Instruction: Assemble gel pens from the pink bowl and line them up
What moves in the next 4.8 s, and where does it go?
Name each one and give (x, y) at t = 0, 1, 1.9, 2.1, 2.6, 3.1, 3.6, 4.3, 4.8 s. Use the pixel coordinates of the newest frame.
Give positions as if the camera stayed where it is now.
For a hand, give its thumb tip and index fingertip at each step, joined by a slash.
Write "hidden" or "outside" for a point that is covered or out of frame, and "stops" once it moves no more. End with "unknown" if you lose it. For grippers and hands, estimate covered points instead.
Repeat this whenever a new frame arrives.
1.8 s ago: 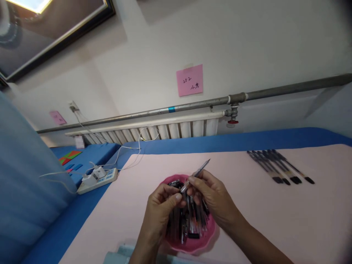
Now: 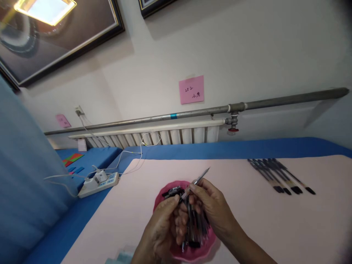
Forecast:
clear gel pen with black end: (195, 184) (206, 181) (203, 181) stops
clear pen cap with black clip: hidden hidden hidden hidden hidden (165, 201) (159, 191) (162, 195) (166, 196)
left hand: (179, 192)/(186, 205) (149, 185)/(148, 185) (157, 197)/(162, 195) (159, 199)/(163, 197) (163, 204)/(166, 203) (162, 201)/(164, 201) (158, 192)/(158, 194) (160, 197)/(162, 197) (162, 199)/(163, 200)
right hand: (189, 182)/(191, 190) (201, 176)/(208, 186) (198, 179)/(201, 190) stops

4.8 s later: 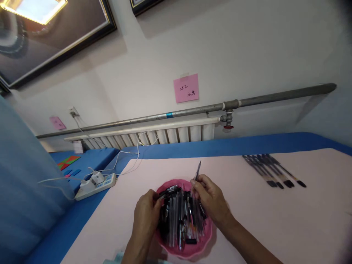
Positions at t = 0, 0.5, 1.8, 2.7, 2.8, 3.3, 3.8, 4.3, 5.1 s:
clear gel pen with black end: (196, 180) (196, 178) (194, 180) (194, 180) (194, 179) (194, 180) (170, 210) (167, 210) (176, 210)
black pen grip: hidden hidden hidden hidden hidden (152, 205) (149, 190) (153, 192) (168, 198)
left hand: (158, 198)/(159, 199) (159, 201)/(160, 201) (157, 200)/(161, 200) (154, 201)/(158, 200) (152, 208)/(157, 202) (150, 208)/(156, 204) (148, 188)/(145, 185) (154, 189)/(151, 185) (167, 193)/(165, 189)
right hand: (191, 179)/(195, 188) (192, 179)/(192, 186) (190, 180)/(190, 180) (191, 180)/(190, 180) (191, 180)/(189, 180) (191, 180)/(190, 181) (172, 212)/(169, 220) (172, 214)/(171, 222) (173, 210)/(173, 216)

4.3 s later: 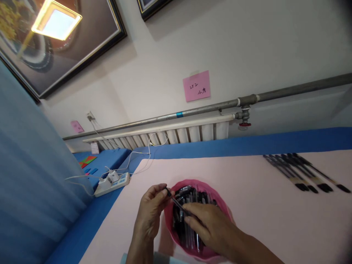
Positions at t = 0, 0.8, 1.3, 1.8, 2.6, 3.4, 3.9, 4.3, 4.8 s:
clear gel pen with black end: (183, 210) (192, 211) (196, 212) (193, 208) (210, 193) (210, 192) (209, 193) stops
black pen grip: (167, 191) (183, 199) (187, 201) (183, 188) (203, 173) (203, 174) (202, 174) stops
left hand: (168, 189)/(165, 185) (182, 193)/(179, 190) (188, 197)/(185, 194) (176, 186)/(179, 187) (167, 196)/(170, 195) (168, 203)/(175, 203) (171, 209)/(177, 206) (169, 202)/(175, 202) (172, 208)/(176, 203)
right hand: (188, 215)/(187, 223) (188, 211)/(189, 217) (191, 210)/(193, 218) (188, 201)/(192, 212) (205, 185)/(203, 192) (205, 185)/(203, 193) (204, 185)/(204, 194) stops

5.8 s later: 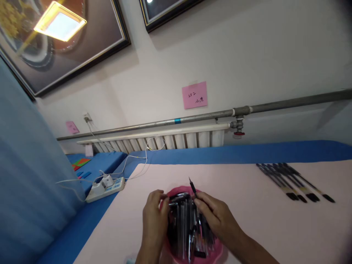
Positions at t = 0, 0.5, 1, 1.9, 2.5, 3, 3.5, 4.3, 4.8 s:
clear gel pen with black end: (200, 204) (189, 220) (190, 219) (190, 217) (190, 218) (191, 218) (190, 216) (192, 219) (195, 222)
black pen grip: (193, 187) (179, 209) (179, 206) (179, 203) (180, 205) (181, 203) stops
silver pen tip cone: hidden (168, 198) (175, 201) (175, 197) (175, 200) (176, 197) stops
left hand: (168, 199)/(171, 198) (169, 194)/(166, 194) (173, 195)/(171, 194) (175, 192)/(175, 197) (178, 195)/(177, 199) (176, 192)/(180, 196) (174, 191)/(180, 194) (179, 195)/(182, 197) (178, 195)/(183, 195)
right hand: (195, 200)/(193, 207) (186, 219)/(180, 223) (187, 218)/(182, 221) (184, 213)/(183, 223) (185, 214)/(186, 226) (185, 213)/(185, 222) (185, 213)/(185, 223) (186, 213)/(190, 226) (187, 212)/(190, 226)

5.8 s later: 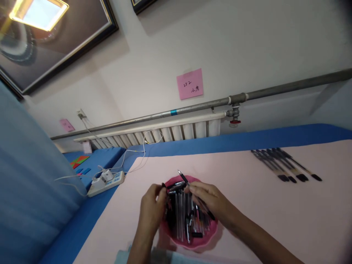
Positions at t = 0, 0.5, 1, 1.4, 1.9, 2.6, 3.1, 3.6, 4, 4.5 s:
clear gel pen with black end: (196, 196) (183, 205) (191, 198) (241, 174) (255, 183) (261, 167) stops
black pen grip: (184, 178) (175, 197) (182, 190) hidden hidden hidden hidden hidden hidden hidden
silver pen tip cone: (180, 173) (170, 192) hidden hidden hidden hidden hidden hidden hidden hidden
clear pen cap with black clip: (164, 188) (161, 183) (177, 184) (233, 166) (243, 171) (252, 157) (250, 156) stops
left hand: (167, 188)/(167, 191) (161, 181)/(160, 184) (173, 183)/(175, 185) (174, 189)/(175, 187) (177, 191)/(177, 188) (187, 198)/(187, 193) (183, 195)/(182, 192) (163, 186)/(165, 186) (159, 187)/(161, 185) (174, 195)/(178, 194)
right hand: (188, 186)/(187, 196) (182, 205)/(187, 217) (185, 197)/(186, 197) (237, 172)/(236, 173) (268, 192)/(265, 195) (273, 176)/(269, 180) (276, 172)/(271, 176) (223, 183)/(224, 188) (217, 194)/(216, 200) (219, 195)/(220, 202)

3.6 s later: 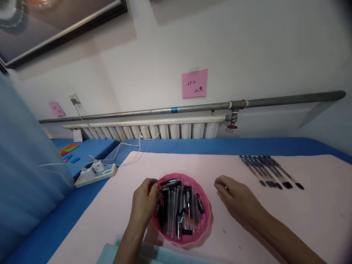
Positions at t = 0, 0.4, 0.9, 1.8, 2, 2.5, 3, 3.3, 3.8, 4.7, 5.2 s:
clear empty pen barrel: hidden hidden (173, 208) (179, 202) (180, 200) (184, 192) (194, 192) (188, 196) (184, 203) (185, 208) (185, 209)
black ink refill: hidden hidden hidden hidden (178, 201) (181, 207) (167, 189) (160, 179) stops
left hand: (158, 182)/(159, 182) (153, 183)/(155, 181) (168, 192)/(171, 192) (179, 202)/(177, 203) (179, 202)/(178, 203) (184, 190)/(184, 194) (196, 198)/(190, 197) (163, 177)/(160, 178) (159, 174)/(157, 176) stops
right hand: (217, 184)/(217, 189) (210, 194)/(208, 199) (212, 195)/(211, 201) (211, 195)/(211, 201) (211, 196)/(211, 202) (198, 201)/(192, 198) (195, 204)/(194, 202) (195, 210)/(190, 209) (193, 216)/(191, 221) (192, 219)/(192, 226) (192, 220)/(191, 227)

